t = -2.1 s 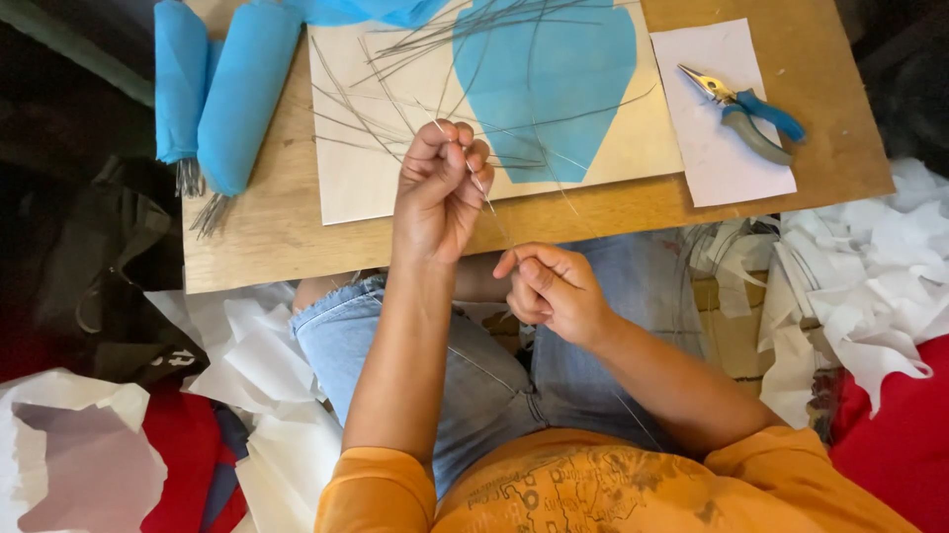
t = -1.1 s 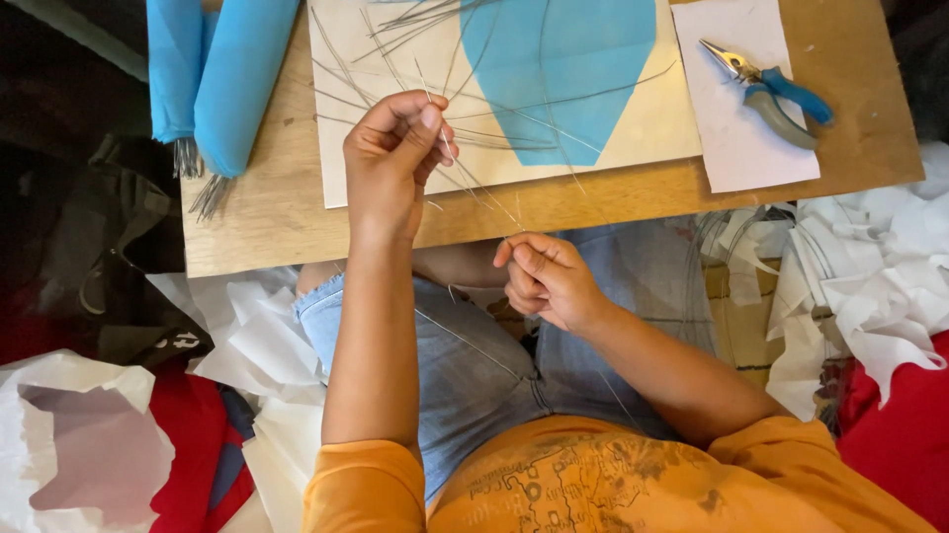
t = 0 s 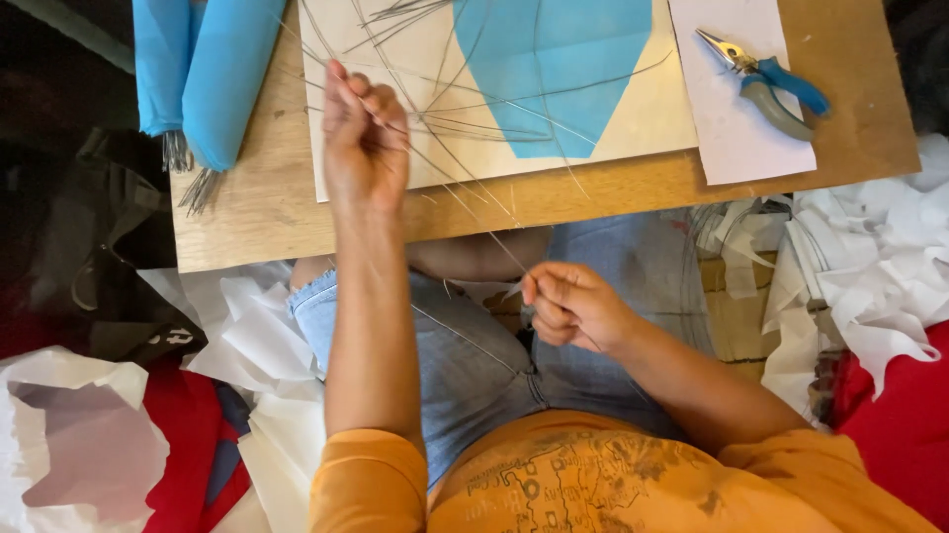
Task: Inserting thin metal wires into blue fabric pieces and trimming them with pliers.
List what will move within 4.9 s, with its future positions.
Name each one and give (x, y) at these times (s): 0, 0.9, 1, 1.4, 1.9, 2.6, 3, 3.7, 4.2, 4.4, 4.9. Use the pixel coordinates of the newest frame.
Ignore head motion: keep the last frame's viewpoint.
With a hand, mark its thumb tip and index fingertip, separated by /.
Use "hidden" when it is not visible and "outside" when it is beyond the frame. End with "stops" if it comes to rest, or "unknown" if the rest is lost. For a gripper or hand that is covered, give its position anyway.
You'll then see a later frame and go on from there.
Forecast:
thin metal wire: (512, 258) (507, 237) (518, 235) (522, 248) (502, 237) (503, 237) (501, 254) (519, 252) (509, 256) (506, 248) (502, 238)
left hand: (351, 88)/(343, 64) (494, 156)/(476, 103) (490, 153)/(474, 102) (480, 167)/(467, 127) (491, 180)/(482, 141) (449, 146)/(439, 119) (443, 125)/(438, 95) (490, 162)/(486, 139) (428, 102)/(425, 86) (413, 84)/(411, 72) (368, 28)/(367, 14)
right hand: (544, 277)/(531, 297) (514, 251)/(491, 251) (524, 249)/(501, 249) (534, 262)/(516, 266) (511, 239)/(486, 232) (516, 252)/(489, 247) (516, 278)/(490, 268) (528, 272)/(504, 260) (525, 298)/(504, 286) (528, 297)/(508, 282) (527, 290)/(504, 279)

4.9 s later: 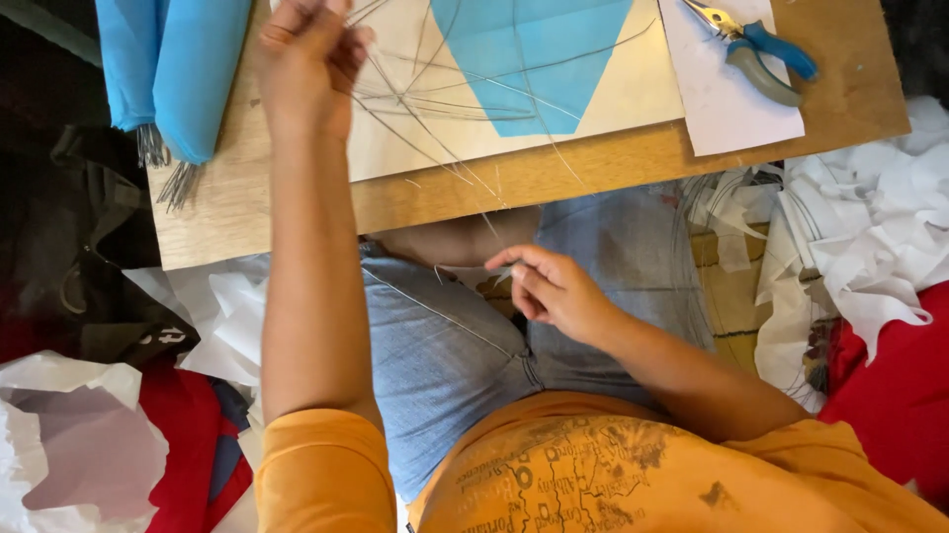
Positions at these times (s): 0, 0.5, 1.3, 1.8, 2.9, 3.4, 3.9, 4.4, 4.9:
thin metal wire: (486, 222) (503, 235) (685, 157) (667, 156) (663, 151) (661, 155) (647, 160) (621, 174) (615, 169)
thin metal wire: hidden hidden hidden hidden (359, 47) (353, 98) (303, 134) (465, 167) (490, 177)
left hand: (333, 7)/outside (327, 15)/outside (306, 1)/outside (320, 51)/(335, 37) (284, 51)/(288, 45) (258, 36)/(274, 28) (144, 60)/(160, 48) (313, 98)/(319, 81) (369, 108)/(368, 88)
right hand: (515, 274)/(491, 264) (538, 290)/(512, 277) (658, 173)/(644, 138) (667, 179)/(661, 150) (661, 182)/(652, 152) (659, 186)/(647, 154) (644, 185)/(637, 153) (618, 198)/(613, 165) (615, 196)/(606, 169)

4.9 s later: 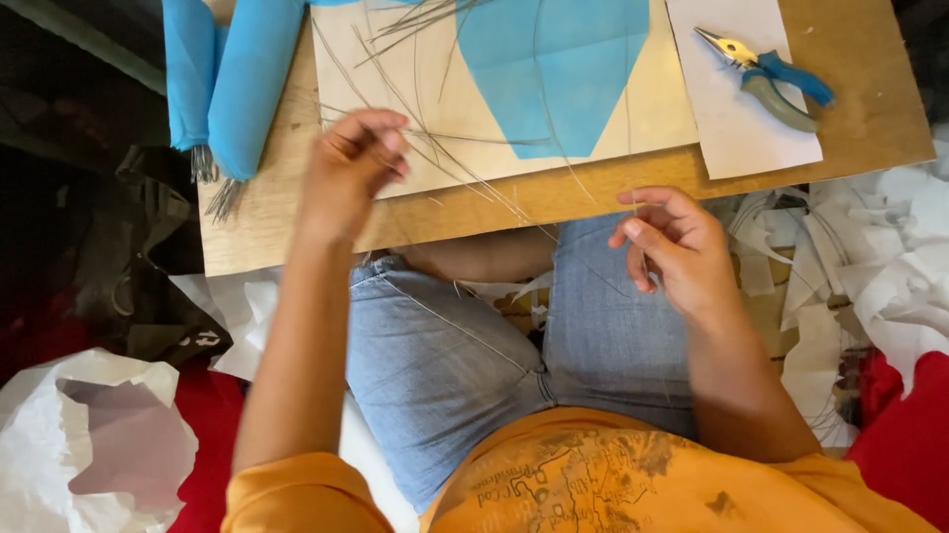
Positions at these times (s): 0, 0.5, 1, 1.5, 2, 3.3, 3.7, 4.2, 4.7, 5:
thin metal wire: (632, 200) (613, 217) (686, 227) (780, 247) (561, 275) (729, 222) (683, 222) (679, 232) (680, 231) (704, 236)
thin metal wire: (512, 204) (521, 206) (574, 270) (639, 271) (528, 234) hidden (547, 63) stops
thin metal wire: hidden hidden (333, 149) (333, 149) (333, 149) (333, 149) (333, 149) (362, 200) (381, 243) (474, 175)
left hand: (403, 141)/(402, 123) (372, 122)/(365, 106) (585, 270)/(586, 272) (602, 266)/(627, 263) (508, 192)/(498, 158) (311, 46)/(293, 51) (310, 200)/(328, 173) (360, 210)/(367, 194) (374, 229)/(375, 221) (497, 193)/(499, 186)
right hand: (631, 225)/(623, 200) (613, 238)/(617, 229) (674, 230)/(679, 217) (782, 226)/(791, 215) (571, 299)/(568, 270) (713, 258)/(717, 242) (672, 257)/(675, 244) (671, 260)/(675, 248) (673, 261)/(675, 247) (715, 257)/(719, 243)

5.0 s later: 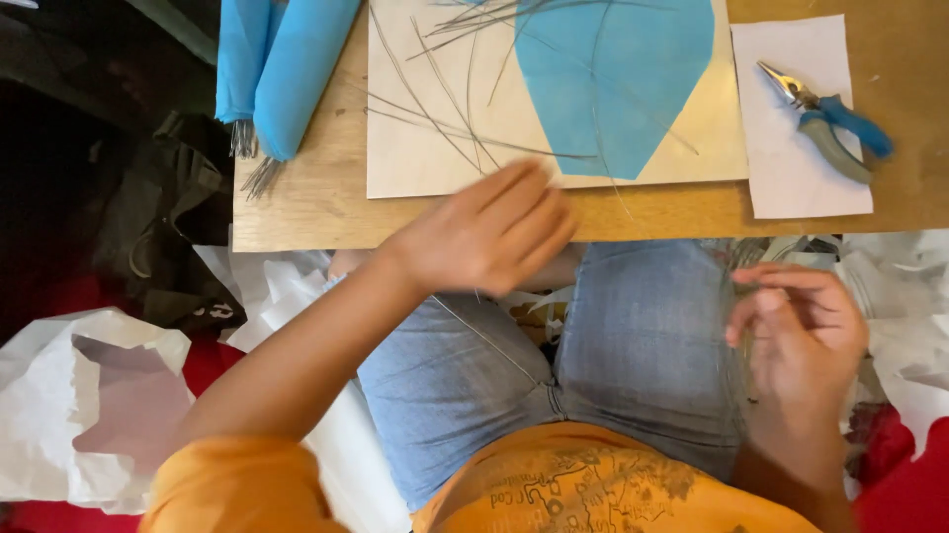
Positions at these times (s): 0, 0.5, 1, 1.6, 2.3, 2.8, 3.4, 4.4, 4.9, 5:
thin metal wire: (759, 274) (822, 279) (800, 273) (794, 278) (791, 275) (787, 279) (787, 282) (620, 272) (614, 299) (619, 307)
thin metal wire: (467, 132) (467, 132) (467, 132) (467, 132) (467, 132) (467, 132) (485, 145) (594, 244) (588, 240) (581, 243)
thin metal wire: (541, 185) (659, 25) (730, 71) stops
left hand: (558, 205)/(563, 200) (502, 19)/(518, 3) (391, 101)/(394, 101) (462, 113)/(465, 113) (567, 93)/(575, 81) (423, 112)/(432, 105) (430, 95)/(438, 89) (566, 206)/(571, 207) (546, 193)/(549, 194) (517, 170)/(521, 170)
right hand: (769, 296)/(775, 283) (834, 298)/(837, 288) (785, 298)/(786, 287) (784, 301)/(784, 291) (779, 305)/(783, 293) (776, 306)/(776, 297) (776, 304)/(777, 295) (615, 306)/(622, 286) (615, 324)/(618, 312) (618, 333)/(620, 321)

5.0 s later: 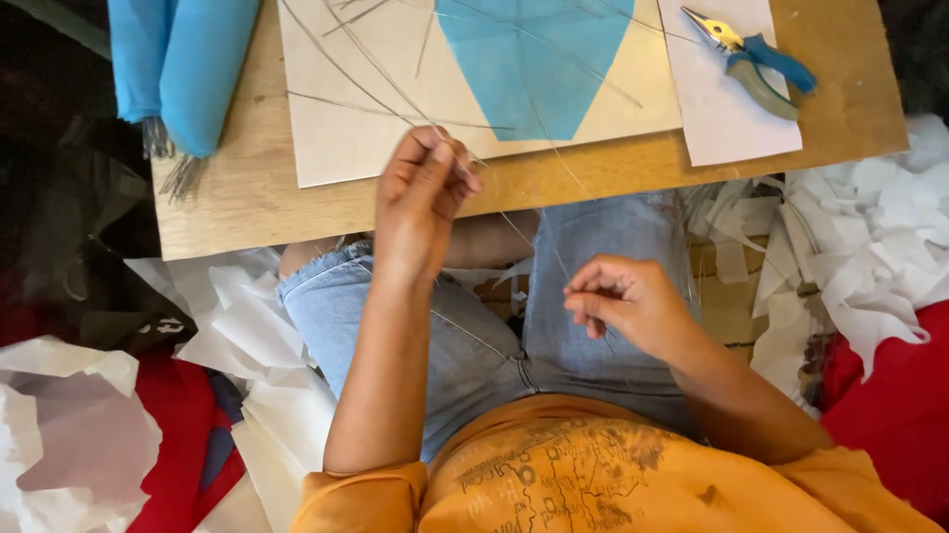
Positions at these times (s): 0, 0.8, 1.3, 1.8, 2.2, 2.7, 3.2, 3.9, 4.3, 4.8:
thin metal wire: (568, 275) (548, 250) (546, 251) (551, 247) (542, 249) (554, 263) (561, 269) (537, 224) (547, 226) (556, 261)
thin metal wire: (509, 221) (508, 228) (513, 229) (513, 227) (507, 231) (497, 219) (496, 203) (494, 211) (535, 221) (546, 253)
left hand: (441, 146)/(445, 146) (433, 145)/(439, 143) (440, 138)/(439, 130) (428, 123)/(429, 121) (433, 121)/(434, 117) (374, 60)/(378, 50) (395, 49)/(399, 44) (445, 80)/(443, 52) (500, 140)/(493, 86) (490, 160)/(490, 137)
right hand: (569, 301)/(570, 290) (549, 277)/(548, 260) (552, 272)/(544, 269) (548, 275)/(550, 262) (540, 278)/(546, 269) (561, 296)/(551, 279) (563, 294)/(559, 288) (558, 301)/(557, 291) (579, 291)/(573, 271) (580, 314)/(580, 303)

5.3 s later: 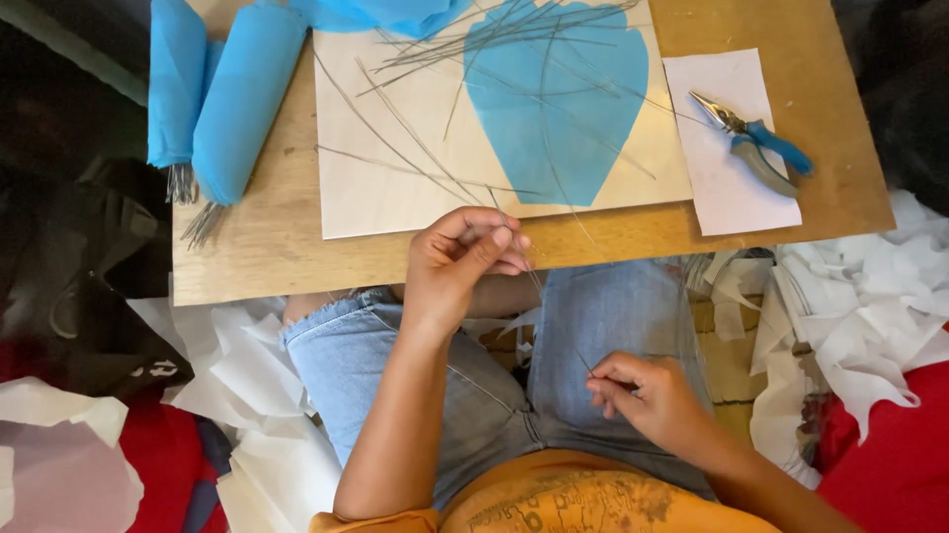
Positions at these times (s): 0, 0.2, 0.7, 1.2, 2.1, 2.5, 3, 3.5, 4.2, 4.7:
thin metal wire: (571, 338) (567, 339) (563, 343) (547, 341) (605, 331) (601, 335) (597, 338) (595, 331) (590, 327) (573, 320)
thin metal wire: (568, 335) (564, 337) (560, 342) (544, 341) (601, 334) (598, 338) (595, 341) (592, 334) (587, 330) (571, 323)
left hand: (505, 236)/(509, 224) (504, 235)/(508, 222) (495, 234)/(495, 218) (495, 233)/(493, 219) (553, 246)/(550, 229) (572, 253)/(570, 239) (574, 261)/(573, 244) (582, 263)/(579, 244) (576, 271)/(575, 249) (562, 260)/(557, 240)
right hand: (593, 390)/(593, 391) (589, 388)/(589, 390) (585, 391)/(585, 393) (574, 390)/(577, 391) (549, 230)/(561, 216) (566, 221)/(567, 222) (571, 214)/(564, 214) (583, 212)/(575, 211) (578, 226)/(573, 207) (564, 220)/(567, 204)

